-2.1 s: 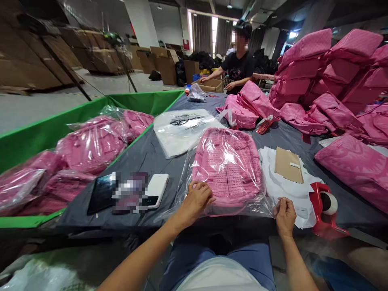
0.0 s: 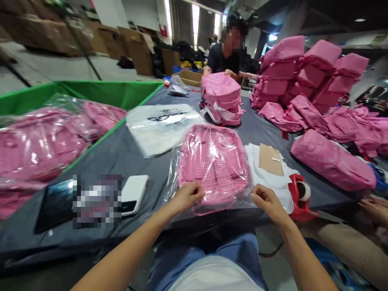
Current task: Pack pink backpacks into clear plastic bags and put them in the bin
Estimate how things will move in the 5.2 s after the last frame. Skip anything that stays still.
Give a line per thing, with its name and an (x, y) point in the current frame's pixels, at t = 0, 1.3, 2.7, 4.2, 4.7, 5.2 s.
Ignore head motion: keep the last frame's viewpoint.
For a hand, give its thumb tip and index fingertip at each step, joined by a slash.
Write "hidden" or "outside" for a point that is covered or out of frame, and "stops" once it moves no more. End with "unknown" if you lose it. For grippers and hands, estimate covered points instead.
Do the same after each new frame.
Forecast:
pink backpack in clear plastic wrap: (213, 166) (214, 166) (216, 163) (216, 169) (227, 167) (105, 122)
left hand: (204, 192)/(198, 197) (185, 199)/(186, 200) (190, 194)/(189, 195) (181, 170)/(177, 175) (203, 175)/(196, 157) (9, 158)/outside
right hand: (250, 195)/(254, 200) (225, 211)/(217, 198) unknown

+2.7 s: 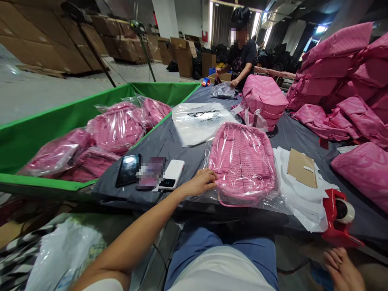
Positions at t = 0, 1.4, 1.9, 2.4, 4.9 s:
pink backpack in clear plastic wrap: (244, 162) (240, 167) (254, 166) (190, 118) (85, 140)
pink camouflage backpack: (265, 95) (265, 95) (265, 95) (265, 95) (234, 186)
left hand: (217, 185)/(216, 186) (212, 162)/(207, 167) (232, 171)/(226, 153) (122, 133)/(98, 114) (214, 167)/(211, 157)

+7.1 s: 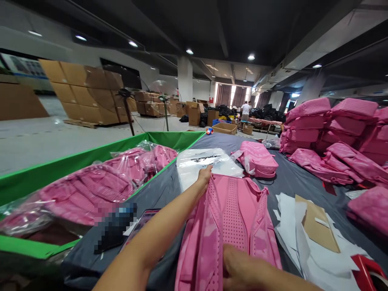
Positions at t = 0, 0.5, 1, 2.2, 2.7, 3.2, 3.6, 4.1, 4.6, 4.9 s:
pink camouflage backpack: (230, 230) (233, 234) (232, 231) (226, 238) (226, 243) (231, 241) (228, 232) (236, 272) (236, 259) (233, 242)
left hand: (212, 164)/(213, 172) (225, 176)/(221, 172) (253, 191)/(255, 191) (262, 200)/(263, 202) (255, 214)/(259, 219) (247, 279)/(242, 288) (222, 184)/(218, 176) (221, 202)/(224, 200) (231, 192)/(227, 193) (247, 211)/(244, 193)
right hand: (214, 270)/(209, 270) (257, 217)/(259, 222) (264, 190)/(269, 193) (259, 218)/(263, 216) (279, 184)/(283, 184) (235, 185)/(242, 180) (239, 188)/(240, 180) (252, 208)/(247, 202) (244, 191)/(244, 192) (246, 190)/(243, 187)

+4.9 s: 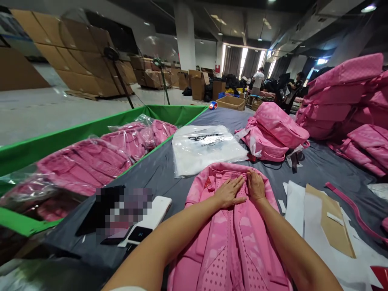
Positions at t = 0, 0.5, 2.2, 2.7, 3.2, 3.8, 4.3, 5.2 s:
pink camouflage backpack: (229, 233) (234, 230) (229, 194) (231, 218) (233, 229) (229, 227) (232, 230) (227, 259)
left hand: (248, 202)/(247, 181) (244, 202)/(246, 184) (242, 195)/(239, 184) (241, 191)/(241, 178) (238, 186)/(241, 181) (251, 283)/(241, 273) (246, 246)/(239, 249) outside/(243, 245)
right hand: (249, 177)/(246, 173) (258, 182)/(253, 176) unknown

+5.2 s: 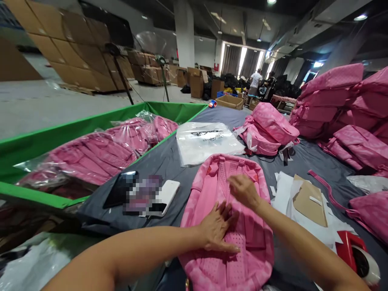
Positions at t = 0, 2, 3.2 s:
pink camouflage backpack: (227, 220) (230, 203) (230, 203)
clear plastic bag with black logo: (206, 141) (204, 153) (211, 177)
left hand: (238, 250)/(239, 215) (230, 170)/(232, 171) (176, 199)/(183, 189)
right hand: (232, 191)/(227, 185) (226, 165)/(227, 168) (229, 190)/(225, 187)

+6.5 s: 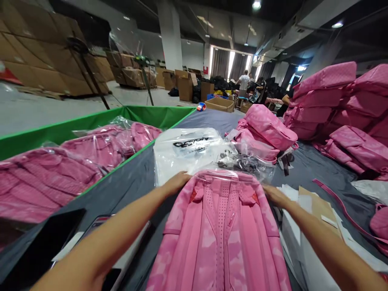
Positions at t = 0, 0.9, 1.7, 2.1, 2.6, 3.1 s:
clear plastic bag with black logo: (227, 167) (212, 261) (215, 246) (216, 238) (212, 247) (212, 247)
left hand: (193, 180)/(193, 179) outside unknown
right hand: (259, 190)/(259, 192) outside/(286, 290) unknown

